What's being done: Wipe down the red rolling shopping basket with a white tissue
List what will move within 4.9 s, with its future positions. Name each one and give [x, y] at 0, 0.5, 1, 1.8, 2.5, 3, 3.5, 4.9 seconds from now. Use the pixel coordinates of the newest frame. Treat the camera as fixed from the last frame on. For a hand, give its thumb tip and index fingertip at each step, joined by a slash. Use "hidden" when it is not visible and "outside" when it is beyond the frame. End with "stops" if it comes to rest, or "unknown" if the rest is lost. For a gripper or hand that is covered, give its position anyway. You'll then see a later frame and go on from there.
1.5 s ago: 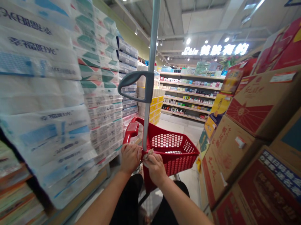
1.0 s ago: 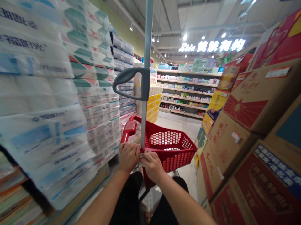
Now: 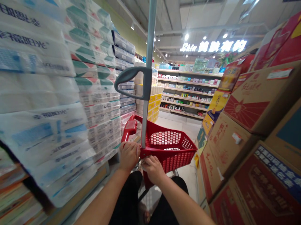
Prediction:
white tissue: [142, 164] [143, 157] [141, 150] [142, 159] [140, 166] [142, 164] [141, 168] [145, 153]
left hand: [139, 147]/[141, 147] [138, 147]/[141, 146] [136, 148]/[138, 143] [137, 148]/[139, 143] [136, 156]/[138, 145] stops
right hand: [143, 165]/[141, 165] [143, 160]/[141, 158] [141, 156]/[138, 152] [142, 162]/[139, 160] [142, 169]/[139, 166] [143, 169]/[141, 167] [143, 175]/[140, 172] [148, 152]/[144, 145]

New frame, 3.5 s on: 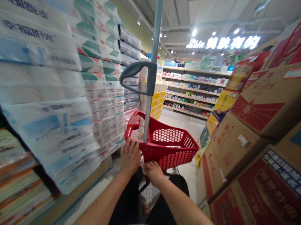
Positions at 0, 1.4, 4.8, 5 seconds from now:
red rolling shopping basket: [162, 144] [160, 144] [156, 141] [157, 140]
white tissue: [142, 164] [147, 149] [154, 149] [154, 147]
right hand: [144, 171]/[141, 167] [150, 149]/[147, 141] [156, 148]/[154, 142] [154, 144]/[151, 141]

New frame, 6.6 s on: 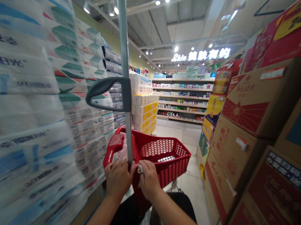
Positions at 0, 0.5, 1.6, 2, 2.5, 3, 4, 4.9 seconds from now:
red rolling shopping basket: [150, 157] [152, 158] [152, 161] [151, 162] [150, 162] [150, 161] [152, 164] [153, 168]
white tissue: [140, 169] [147, 174] [152, 176] [150, 177] [148, 183] [147, 186] [145, 171] [143, 166]
left hand: [135, 164]/[130, 165] [135, 165]/[130, 166] [135, 167]/[130, 169] [136, 168]/[131, 169] [136, 168]/[131, 169] [136, 168]/[132, 169] [133, 164]/[128, 166] [130, 161]/[125, 161]
right hand: [147, 173]/[142, 162] [151, 172]/[147, 163] [155, 173]/[149, 163] [154, 174]/[148, 165] [152, 183]/[148, 174] [152, 190]/[146, 184] [147, 168]/[145, 161] [146, 162]/[142, 155]

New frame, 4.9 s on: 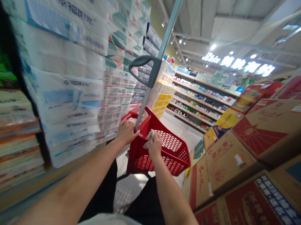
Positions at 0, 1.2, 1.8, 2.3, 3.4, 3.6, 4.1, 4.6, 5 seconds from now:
white tissue: [149, 139] [157, 146] [145, 145] [154, 148] [139, 157] [140, 150] [140, 155] stops
left hand: [140, 130]/[136, 129] [140, 132]/[137, 127] [139, 132]/[136, 127] [140, 133]/[137, 128] [138, 133]/[135, 128] [138, 133]/[135, 128] [134, 134]/[132, 123] [140, 140]/[144, 136] [135, 142]/[143, 137]
right hand: [152, 137]/[150, 131] [159, 148]/[156, 145] [147, 143]/[145, 137] [155, 147]/[153, 143] [141, 160]/[135, 154] [145, 156]/[141, 147] [146, 158]/[141, 151] [145, 157]/[142, 151] [143, 157]/[139, 153]

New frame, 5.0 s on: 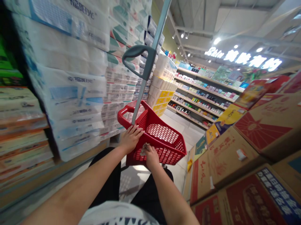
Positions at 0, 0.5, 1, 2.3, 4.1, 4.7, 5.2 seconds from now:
white tissue: [144, 150] [142, 146] [141, 150] [149, 153] [158, 150] [149, 137] [148, 138]
left hand: [138, 137]/[145, 132] [139, 136]/[145, 132] [142, 136]/[146, 132] [144, 136]/[147, 133] [143, 137]/[146, 133] stops
right hand: [146, 152]/[142, 148] [144, 149]/[141, 144] [144, 152]/[141, 147] [153, 153]/[149, 152] [160, 152]/[158, 146] [154, 143]/[150, 135] [152, 142]/[149, 136]

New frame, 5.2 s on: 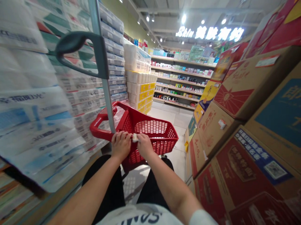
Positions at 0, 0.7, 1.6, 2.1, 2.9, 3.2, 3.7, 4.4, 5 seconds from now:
red rolling shopping basket: [140, 134] [139, 134] [138, 133] [136, 131] [135, 131] stops
white tissue: [135, 138] [141, 139] [150, 141] [150, 141] [138, 149] [137, 150] [143, 152] [149, 152] [151, 149]
left hand: [131, 140]/[133, 135] [130, 140]/[133, 135] [125, 137]/[127, 133] [129, 137]/[131, 132] [130, 141]/[132, 134] stops
right hand: [140, 141]/[136, 136] [145, 142]/[141, 138] [155, 145]/[149, 138] [155, 145]/[150, 136] [140, 150]/[136, 149] [139, 151]/[137, 151] [145, 153]/[142, 152] [152, 151]/[149, 152] [155, 151]/[152, 149]

